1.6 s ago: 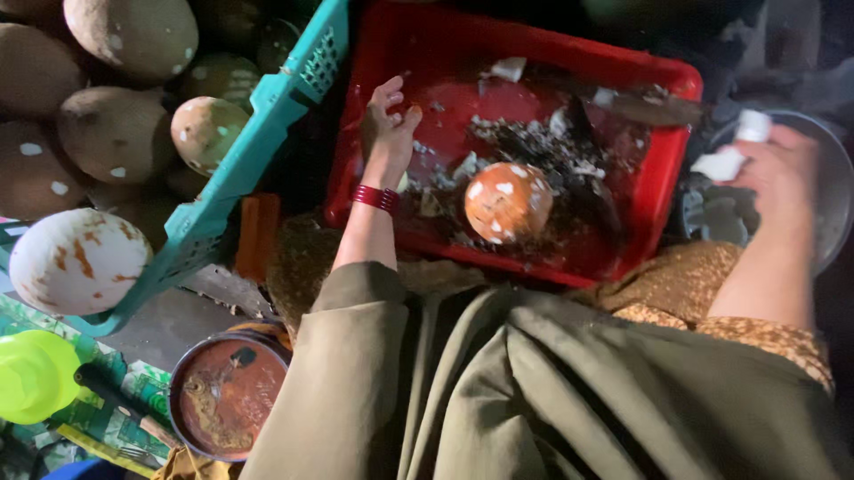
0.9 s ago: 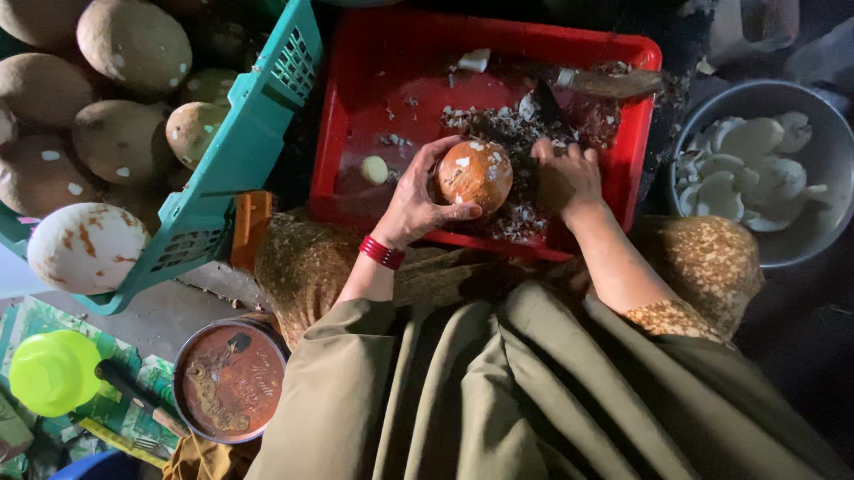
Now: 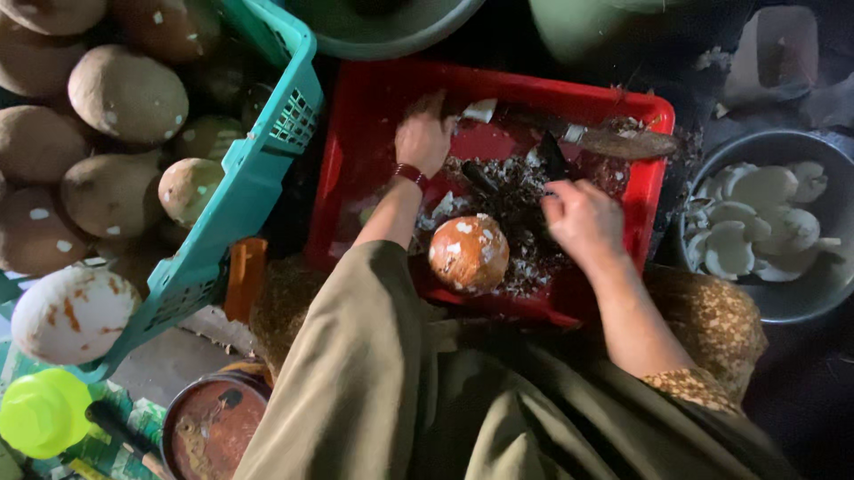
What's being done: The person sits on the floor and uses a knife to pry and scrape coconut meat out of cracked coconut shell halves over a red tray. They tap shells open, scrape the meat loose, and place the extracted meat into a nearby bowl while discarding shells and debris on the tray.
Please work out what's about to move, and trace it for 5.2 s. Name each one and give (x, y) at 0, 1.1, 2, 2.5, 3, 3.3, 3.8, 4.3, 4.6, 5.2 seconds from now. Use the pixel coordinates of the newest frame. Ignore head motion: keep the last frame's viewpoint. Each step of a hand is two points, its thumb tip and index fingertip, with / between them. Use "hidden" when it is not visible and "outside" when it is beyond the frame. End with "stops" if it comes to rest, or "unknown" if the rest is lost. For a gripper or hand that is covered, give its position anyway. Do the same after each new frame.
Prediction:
black-bladed knife with dark handle: (556, 168) (576, 208) (541, 157) (498, 262) (489, 250) (489, 244) stops
brown-skinned piece of coconut meat: hidden (446, 141) (472, 150) (482, 169) stops
left hand: (451, 116)/(444, 92) (437, 172)/(435, 125) (451, 174)/(470, 154) (460, 178)/(476, 165) (458, 175)/(475, 163) (459, 182)/(475, 166) (456, 176)/(472, 162) (458, 170)/(475, 160) (459, 177)/(474, 166) (457, 178)/(476, 164)
right hand: (547, 203)/(549, 188) (561, 180)/(574, 155) (535, 143)/(535, 108) (479, 219)/(495, 140) (480, 215)/(494, 148) (471, 207)/(490, 151) (474, 208)/(488, 150) (475, 211)/(491, 148) (468, 202)/(490, 156) (465, 207)/(489, 158)

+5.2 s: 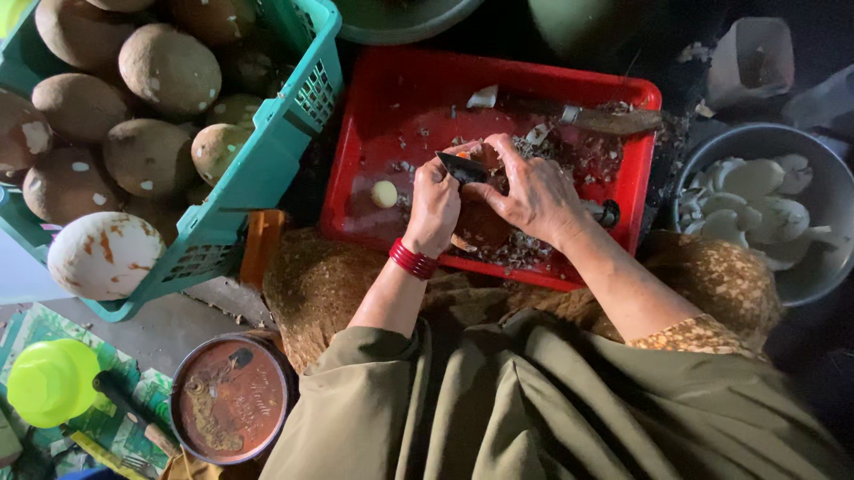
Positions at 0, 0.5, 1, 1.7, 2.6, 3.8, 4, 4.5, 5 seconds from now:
black-bladed knife with dark handle: (494, 176) (498, 173) (499, 166) (493, 178) (496, 177) (496, 174) (503, 155) (504, 153) (500, 159)
right hand: (470, 185)/(492, 141) (474, 184)/(499, 149) (475, 179)/(500, 152) (475, 184)/(499, 130) (473, 183)/(497, 126) (473, 182)/(496, 139) (475, 162)/(494, 151) (477, 162)/(497, 157) (476, 168)/(496, 158)

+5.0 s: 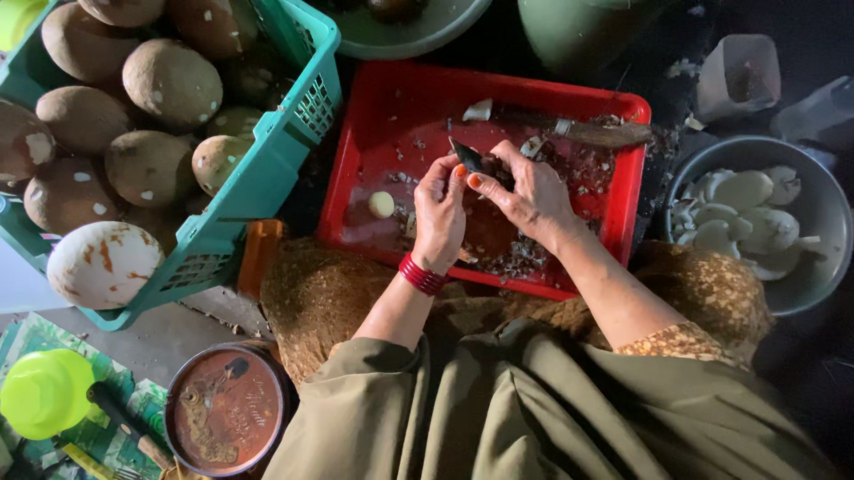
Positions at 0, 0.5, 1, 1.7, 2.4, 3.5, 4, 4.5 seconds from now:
black-bladed knife with dark handle: (495, 171) (501, 162) (492, 195) (494, 179) (501, 179) (502, 171) (512, 190) (510, 184)
brown-skinned piece of coconut meat: (490, 165) (477, 158) (465, 151) (477, 160) (484, 150) (494, 152) (493, 160) (494, 162)
left hand: (461, 167)/(470, 159) (472, 164)/(479, 154) (450, 154)/(455, 131) (467, 171)/(471, 157) (480, 172)/(481, 136) (490, 189)/(490, 177) (477, 185)/(489, 149) (475, 182)/(491, 157)
right hand: (471, 179)/(491, 170) (477, 164)/(497, 172) (473, 203)/(497, 132) (471, 185)/(490, 162) (481, 187)/(495, 117) (470, 174)/(493, 150) (479, 203)/(499, 121) (476, 192)/(504, 148)

